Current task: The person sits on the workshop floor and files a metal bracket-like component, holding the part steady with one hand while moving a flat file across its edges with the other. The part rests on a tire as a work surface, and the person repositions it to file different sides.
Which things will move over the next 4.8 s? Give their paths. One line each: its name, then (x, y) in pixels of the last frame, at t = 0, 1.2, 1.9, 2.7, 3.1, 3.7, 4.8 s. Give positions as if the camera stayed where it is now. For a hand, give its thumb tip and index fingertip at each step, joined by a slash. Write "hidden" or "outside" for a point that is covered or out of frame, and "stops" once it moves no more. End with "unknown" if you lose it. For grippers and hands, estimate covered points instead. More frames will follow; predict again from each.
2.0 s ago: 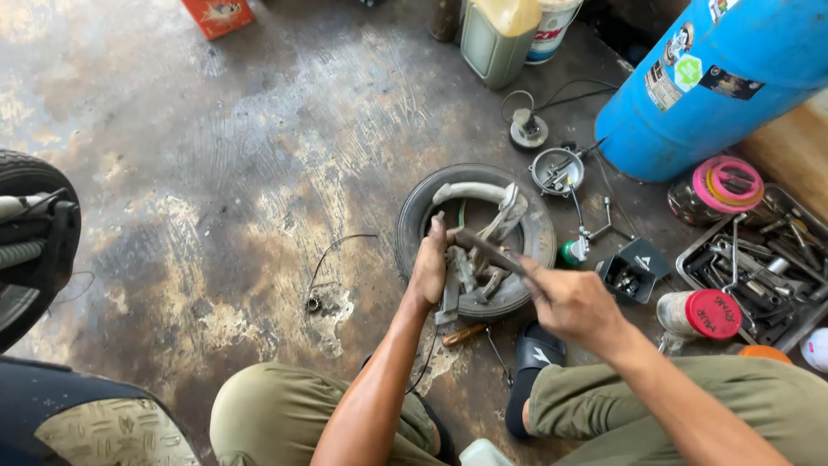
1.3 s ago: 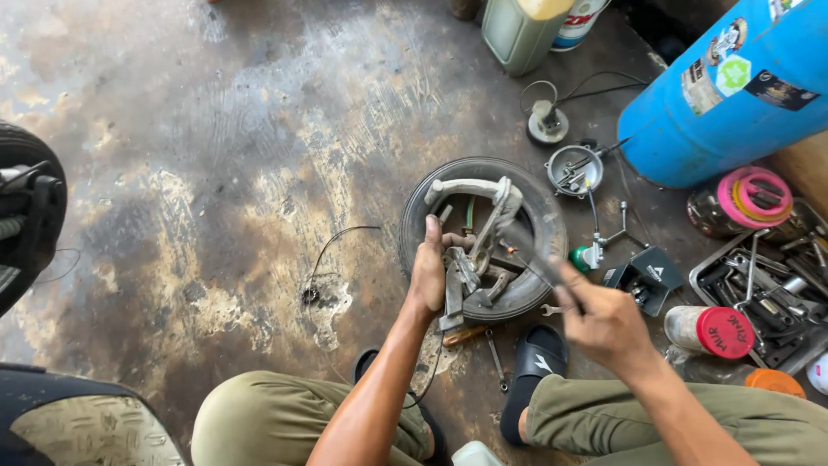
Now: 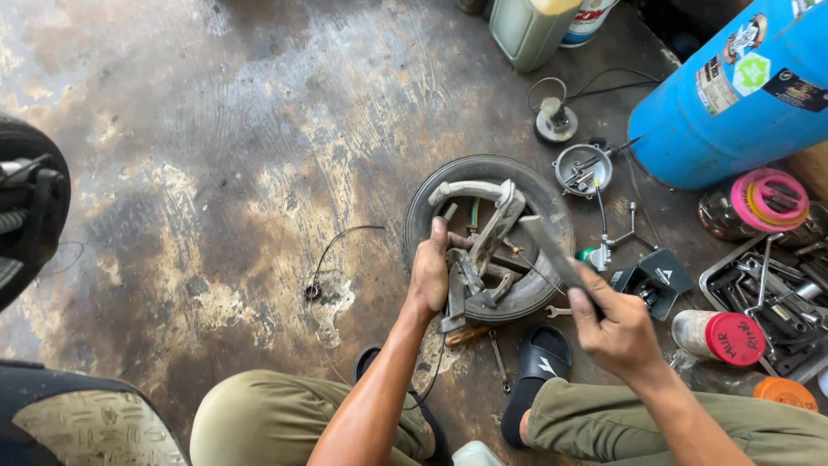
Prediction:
flat metal file: (559, 260) (517, 259) (518, 261) (509, 273) (543, 256) (513, 263) (502, 270)
metal pedal bracket with cable: (476, 255) (478, 263) (482, 270) (477, 263) (474, 259) (475, 269) (475, 273)
left hand: (432, 224)/(474, 250) (439, 228)/(486, 252) (448, 230)/(493, 254) (433, 227)/(483, 251) (429, 225)/(483, 249) (426, 238)/(480, 257) (436, 235)/(484, 259)
right hand: (576, 298)/(571, 260) (553, 295)/(544, 274) (534, 297)/(531, 280) (530, 304)/(525, 285) (556, 297)/(548, 265) (532, 297)/(522, 273) (521, 309)/(519, 302)

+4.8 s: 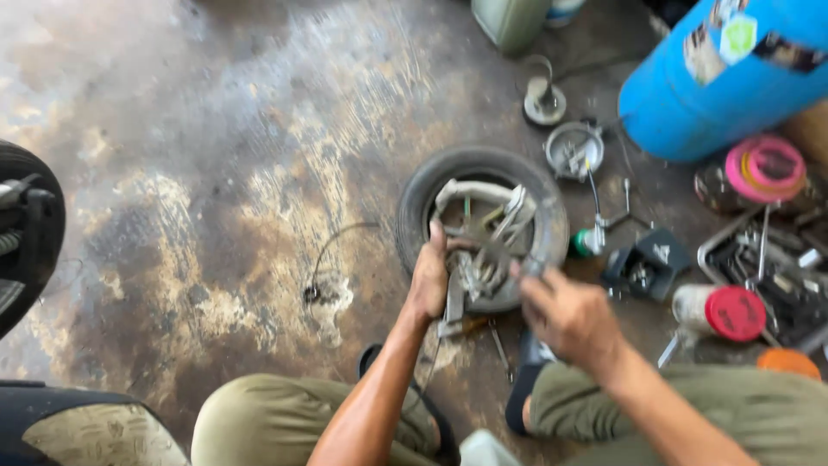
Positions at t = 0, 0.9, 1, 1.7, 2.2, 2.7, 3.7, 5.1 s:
flat metal file: (502, 256) (483, 224) (472, 201) (467, 222) (485, 194) (477, 203) (455, 254) (449, 253)
metal pedal bracket with cable: (475, 260) (460, 230) (447, 211) (447, 231) (452, 238) (446, 238) (445, 230) (438, 239)
left hand: (435, 223)/(485, 246) (464, 244)/(450, 237) (459, 237)/(444, 215) (437, 232)/(430, 230) (435, 232)/(432, 234) (434, 257)/(425, 233) (441, 273)/(453, 252) (447, 256)/(435, 232)
right hand: (521, 295)/(520, 289) (505, 258)/(497, 243) (497, 227)/(484, 213) (467, 242)/(482, 220) (469, 218)/(486, 219) (475, 227)/(484, 216) (468, 288)/(465, 258) (463, 293)/(459, 255)

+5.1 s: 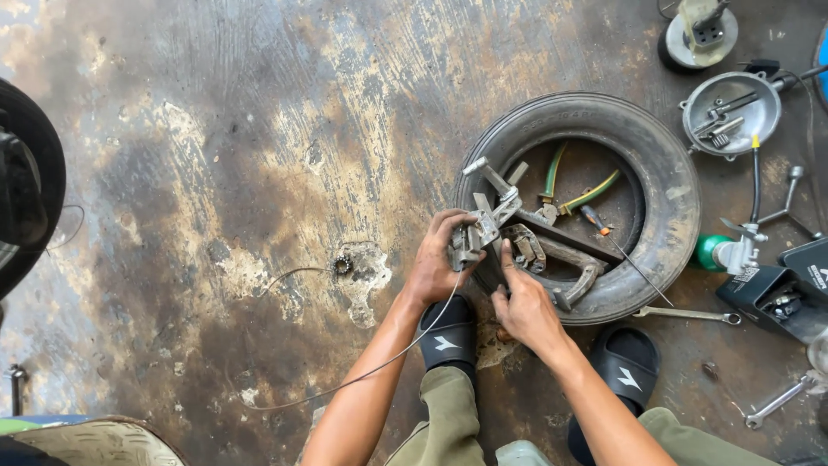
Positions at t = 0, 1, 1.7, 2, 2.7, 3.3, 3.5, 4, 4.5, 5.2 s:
flat metal file: (492, 236) (537, 238) (539, 267) (535, 285) (528, 314) (523, 314) (525, 317) (522, 315) stops
metal pedal bracket with cable: (477, 230) (487, 235) (476, 241) (486, 247) (495, 254) stops
left hand: (487, 256)/(475, 218) (474, 253)/(476, 221) (454, 259)/(465, 213) (466, 244)/(456, 208) (475, 269)/(474, 208) (478, 277)/(486, 216) (480, 275)/(485, 219) stops
right hand: (501, 293)/(505, 241) (560, 279)/(556, 242) (607, 294)/(569, 265) (594, 314)/(563, 286) (561, 353)/(545, 322) (552, 349)/(536, 322) (557, 357)/(541, 326) (555, 358)/(539, 328) (546, 357)/(531, 325) (545, 354)/(530, 324)

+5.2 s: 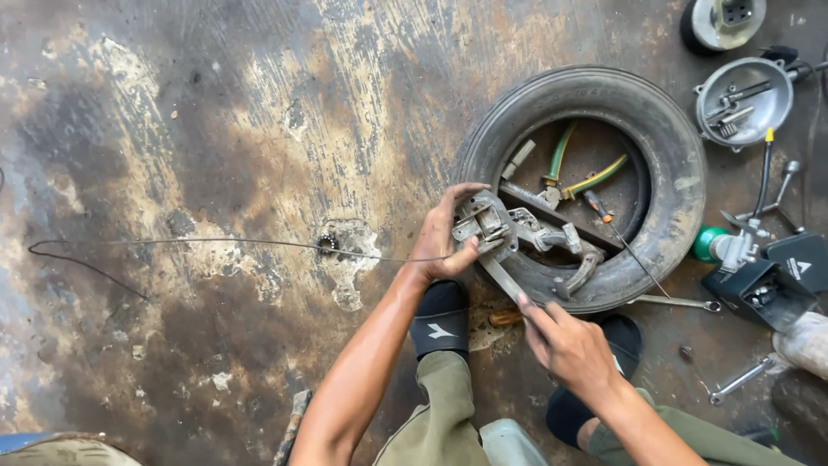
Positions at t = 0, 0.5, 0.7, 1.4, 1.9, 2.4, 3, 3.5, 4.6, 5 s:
flat metal file: (508, 283) (511, 284) (517, 290) (513, 283) (511, 284) (510, 284) (566, 273) (531, 269) (502, 252) (507, 250)
metal pedal bracket with cable: (493, 227) (495, 224) (496, 225) (500, 225) (499, 225) (501, 226) (494, 225) (466, 214) (471, 220) (473, 215)
left hand: (474, 246)/(482, 186) (474, 243)/(481, 188) (475, 243)/(480, 188) (477, 242)/(482, 186) (480, 243)/(482, 187) (481, 243)/(482, 188) (478, 243)/(475, 192) (470, 246)/(434, 201) (497, 257)/(455, 185) (510, 255)/(451, 180)
right hand: (534, 323)/(524, 294) (538, 323)/(528, 296) (545, 333)/(535, 304) (540, 324)/(532, 297) (536, 326)/(528, 296) (535, 320)/(525, 294) (573, 317)/(577, 293) (536, 316)/(546, 270) (504, 302)/(509, 274) (504, 303)/(514, 264)

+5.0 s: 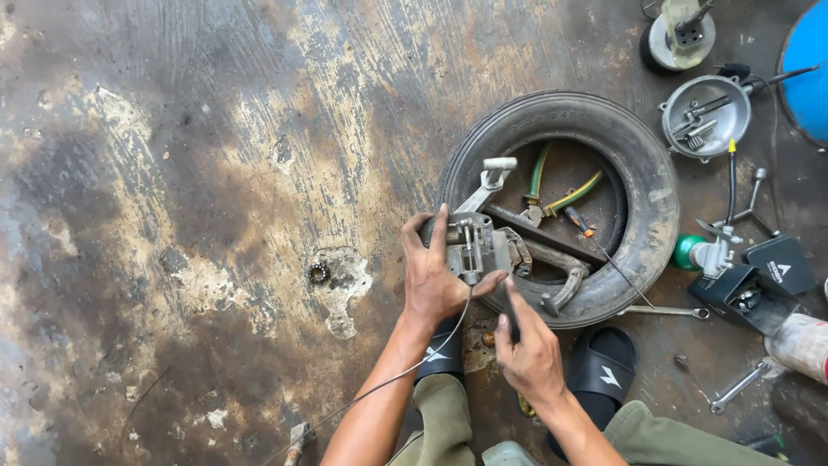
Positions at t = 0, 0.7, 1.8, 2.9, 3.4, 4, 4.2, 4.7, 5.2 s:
left hand: (507, 274)/(447, 205) (494, 288)/(472, 210) (465, 267)/(478, 201) (458, 260)/(474, 200) (458, 261)/(474, 202) (467, 267)/(474, 204) stops
right hand: (505, 322)/(512, 282) (501, 330)/(506, 298) (505, 306)/(504, 283) (506, 321)/(509, 292) (507, 315)/(508, 290) (506, 307)/(503, 286) (507, 305)/(503, 285) (507, 313)/(511, 285) (504, 312)/(508, 285)

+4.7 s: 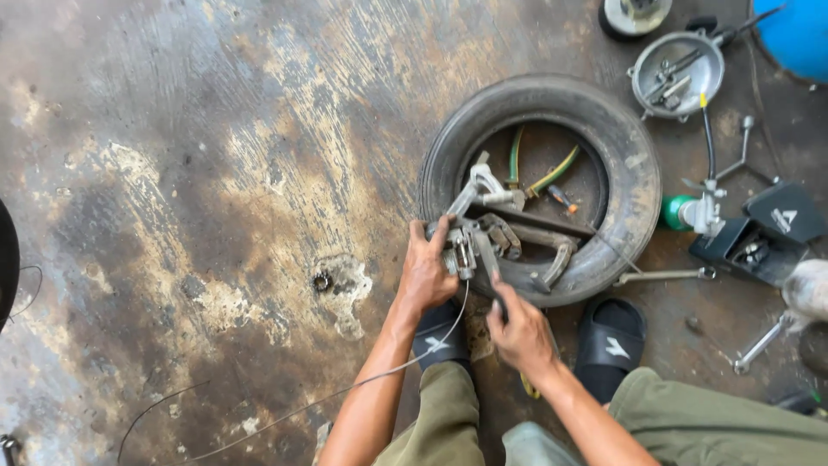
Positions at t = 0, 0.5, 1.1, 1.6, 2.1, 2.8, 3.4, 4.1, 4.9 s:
flat metal file: (490, 265) (488, 266) (490, 276) (492, 272) (516, 267) (517, 257) (498, 264) (498, 266) (467, 269)
metal pedal bracket with cable: (461, 238) (458, 237) (460, 234) (459, 234) (459, 240) (438, 239) (436, 240) (439, 240) (434, 232)
left hand: (456, 267)/(452, 214) (455, 268)/(449, 215) (451, 266)/(451, 210) (454, 263)/(452, 208) (456, 268)/(449, 217) (441, 273)/(431, 218) (448, 273)/(433, 216) (450, 270)/(433, 216) (446, 263)/(426, 206)
right hand: (498, 310)/(496, 283) (495, 310)/(493, 284) (497, 325)/(496, 300) (495, 317)/(496, 294) (513, 305)/(518, 280) (514, 303)/(524, 272) (498, 312)/(505, 277) (496, 312)/(506, 276) (485, 319)/(472, 283)

